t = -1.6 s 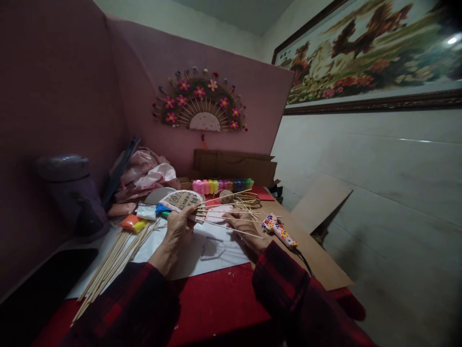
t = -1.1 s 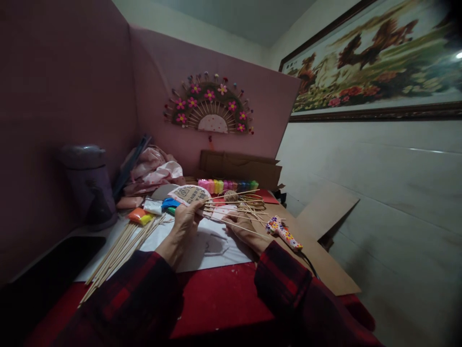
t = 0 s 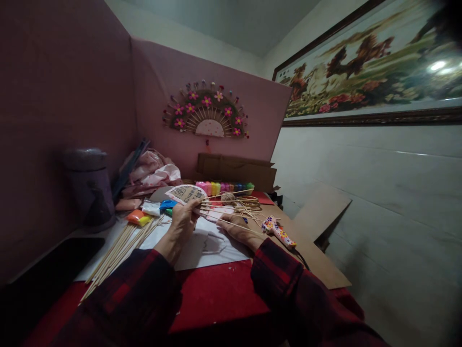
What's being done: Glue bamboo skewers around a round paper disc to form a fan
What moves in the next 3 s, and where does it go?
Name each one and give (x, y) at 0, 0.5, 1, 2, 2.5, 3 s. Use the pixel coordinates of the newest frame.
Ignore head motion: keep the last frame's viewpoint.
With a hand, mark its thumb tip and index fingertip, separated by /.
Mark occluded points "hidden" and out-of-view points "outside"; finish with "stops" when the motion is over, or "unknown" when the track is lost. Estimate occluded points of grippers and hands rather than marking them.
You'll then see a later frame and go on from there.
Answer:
paper half-disc fan with bamboo skewers: (195, 198) (196, 198) (196, 198) (195, 200) (192, 199) (175, 184)
left hand: (201, 199)/(193, 196) (203, 199)/(193, 196) (202, 200)/(194, 194) (201, 201)/(195, 194) (195, 202)/(190, 194) (182, 187)/(181, 178)
right hand: (218, 223)/(219, 228) (217, 223)/(218, 227) (217, 223)/(219, 229) (217, 223)/(219, 229) (217, 219)/(216, 222) (218, 184)/(217, 188)

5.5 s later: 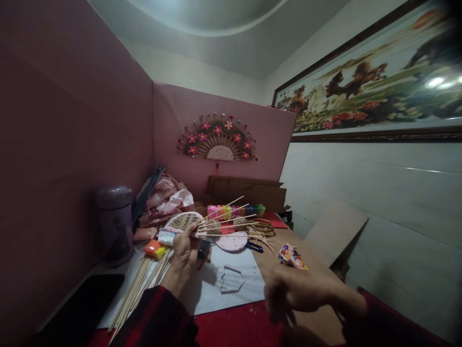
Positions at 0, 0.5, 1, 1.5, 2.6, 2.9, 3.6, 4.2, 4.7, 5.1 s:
paper half-disc fan with bamboo skewers: hidden hidden (206, 226) (212, 226) (206, 226) (207, 227) (209, 225) (216, 228) stops
right hand: (288, 305)/(273, 322) (316, 229)/(317, 236) (216, 258)/(213, 249) (224, 257)/(222, 239) (237, 239)/(233, 239) (238, 239)/(234, 240) (231, 245)/(227, 244) (231, 243)/(231, 254) (231, 244)/(231, 256) (232, 244)/(231, 252)

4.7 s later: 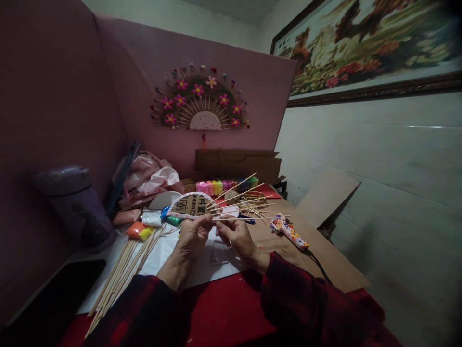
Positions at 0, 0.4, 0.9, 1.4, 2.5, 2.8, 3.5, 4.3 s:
paper half-disc fan with bamboo skewers: (200, 205) (198, 206) (197, 206) (198, 205) (202, 205) (199, 206) (196, 208) (205, 215)
floral-patterned hot glue gun: (288, 230) (288, 230) (288, 230) (288, 230) (288, 230) (288, 230) (280, 225) (293, 211)
left hand: (213, 215)/(207, 204) (212, 215)/(211, 211) (212, 214)/(213, 213) (214, 211)/(216, 208) (199, 207)/(199, 203) (197, 207)/(197, 201) (191, 204)/(195, 199) (203, 208)/(208, 206)
right hand: (216, 222)/(217, 234) (217, 222)/(216, 230) (217, 219)/(216, 225) (218, 218)/(216, 222) (215, 222)/(214, 235) (215, 226)/(211, 236) (279, 214)/(280, 219) (286, 209)/(289, 214)

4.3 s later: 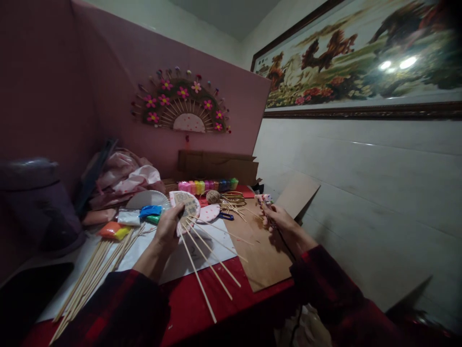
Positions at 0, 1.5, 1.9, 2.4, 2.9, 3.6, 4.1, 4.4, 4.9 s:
paper half-disc fan with bamboo skewers: (188, 212) (199, 219) stops
floral-patterned hot glue gun: (265, 207) (223, 222) (225, 219) (227, 218) (230, 216) (226, 224) (227, 222) (227, 222) (230, 219)
left hand: (185, 205)/(190, 204) (203, 214)/(208, 216) (204, 214)/(208, 218) (204, 214)/(208, 217) stops
right hand: (260, 206)/(262, 211) (222, 229)/(228, 245) (223, 226)/(231, 243) (223, 223)/(232, 238) (232, 218)/(231, 236) (226, 230)/(235, 247) (227, 229)/(236, 245) (228, 228)/(237, 245) (232, 221)/(233, 240)

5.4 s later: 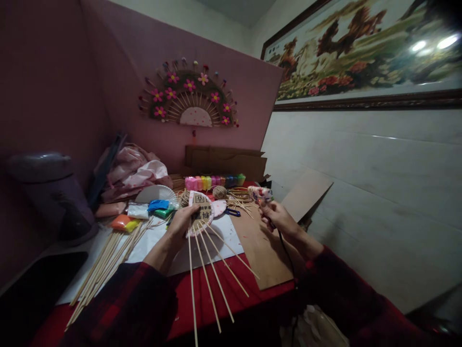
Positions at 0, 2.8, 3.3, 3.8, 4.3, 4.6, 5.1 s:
paper half-disc fan with bamboo skewers: (201, 215) (173, 200) (178, 204) (184, 204) stops
floral-patterned hot glue gun: (261, 197) (267, 221) stops
single bamboo skewer: hidden hidden (235, 186) (222, 206) (217, 207) stops
left hand: (202, 208)/(207, 208) (167, 194)/(174, 186) (174, 200)/(183, 196) (182, 203)/(186, 197) (180, 203)/(185, 198) (180, 203)/(185, 198) (183, 207)/(184, 198)

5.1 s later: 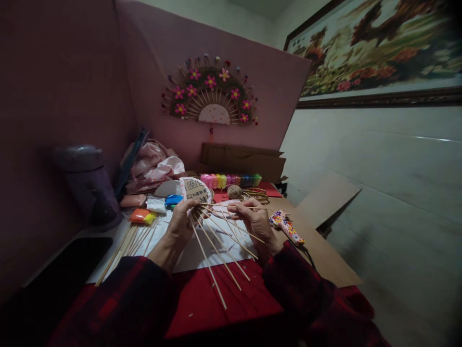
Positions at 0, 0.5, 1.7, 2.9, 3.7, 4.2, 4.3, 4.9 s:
paper half-disc fan with bamboo skewers: (199, 199) (198, 198) (197, 196) (184, 193) (199, 199) stops
single bamboo skewer: (231, 206) (230, 206) (232, 205) (219, 205) (237, 212) (237, 209) stops
left hand: (200, 203)/(200, 194) (202, 205)/(201, 197) (199, 203)/(198, 197) (190, 197)/(185, 193) (203, 205)/(202, 194) stops
right hand: (237, 204)/(241, 207) (237, 204)/(242, 206) (237, 211)/(236, 207) (241, 226)/(237, 223) (250, 196)/(252, 196) (240, 202)/(239, 198) stops

